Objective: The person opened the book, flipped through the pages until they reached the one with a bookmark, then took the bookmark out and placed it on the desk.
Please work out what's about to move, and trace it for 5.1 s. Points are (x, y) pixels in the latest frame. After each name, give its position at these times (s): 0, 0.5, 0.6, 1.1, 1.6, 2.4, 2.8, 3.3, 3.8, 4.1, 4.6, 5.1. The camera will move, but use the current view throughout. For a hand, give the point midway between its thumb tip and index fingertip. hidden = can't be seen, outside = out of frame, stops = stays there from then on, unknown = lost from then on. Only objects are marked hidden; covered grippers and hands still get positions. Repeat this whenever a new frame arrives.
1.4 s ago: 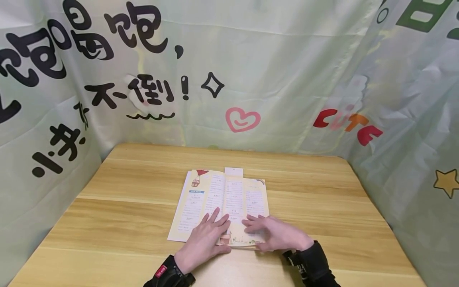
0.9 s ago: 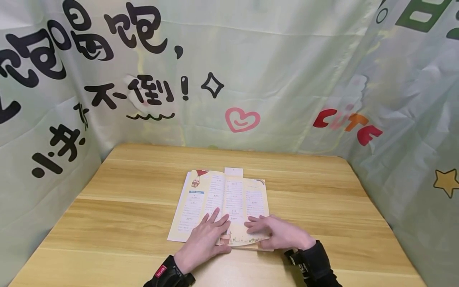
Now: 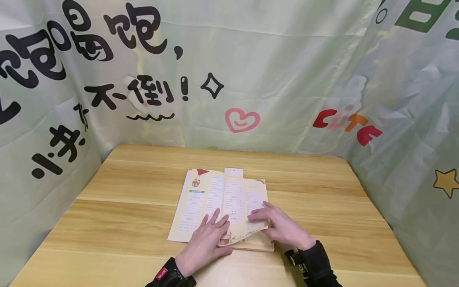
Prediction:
left hand: (235, 238) (235, 238) (235, 237) (235, 233) (234, 224) (226, 208) (212, 201) (202, 195) (204, 200) (211, 204) (220, 209) (225, 218)
right hand: (260, 226) (262, 216) (261, 214) (258, 201) (251, 194) (237, 194) (231, 196) (228, 201) (225, 208) (224, 212) (227, 214) (231, 220)

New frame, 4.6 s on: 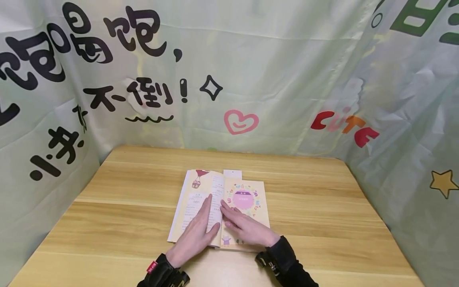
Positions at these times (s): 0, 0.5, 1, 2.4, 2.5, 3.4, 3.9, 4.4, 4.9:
left hand: (219, 210) (224, 219) (226, 222) (232, 238) (232, 238) unknown
right hand: (226, 216) (230, 221) (237, 225) (247, 236) (248, 238) (246, 242) (252, 243) (260, 244) (263, 240)

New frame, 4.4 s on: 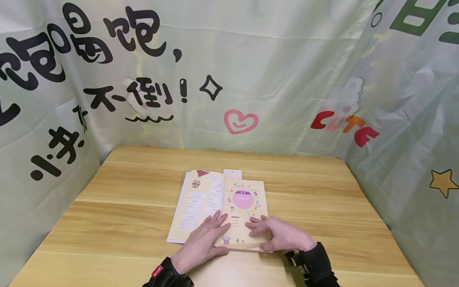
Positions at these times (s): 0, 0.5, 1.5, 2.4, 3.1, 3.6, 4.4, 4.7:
right hand: (259, 244) (263, 239) (259, 219) (255, 206) (249, 199) (244, 195) (232, 202) (228, 206)

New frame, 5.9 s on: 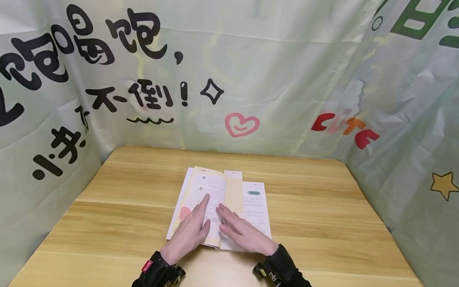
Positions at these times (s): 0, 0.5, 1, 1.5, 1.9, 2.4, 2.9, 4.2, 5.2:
left hand: (212, 208) (216, 213) (223, 222) stops
right hand: (222, 219) (231, 220) (241, 223) (247, 210) (250, 204) (249, 201) (248, 202) (243, 200) (245, 203)

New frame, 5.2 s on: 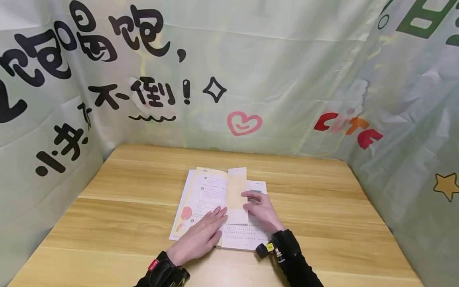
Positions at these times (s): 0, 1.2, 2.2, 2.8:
beige and white bookmark: (237, 195) (261, 196) (282, 193) (283, 192)
right hand: (246, 202) (271, 203) (292, 199) (294, 198)

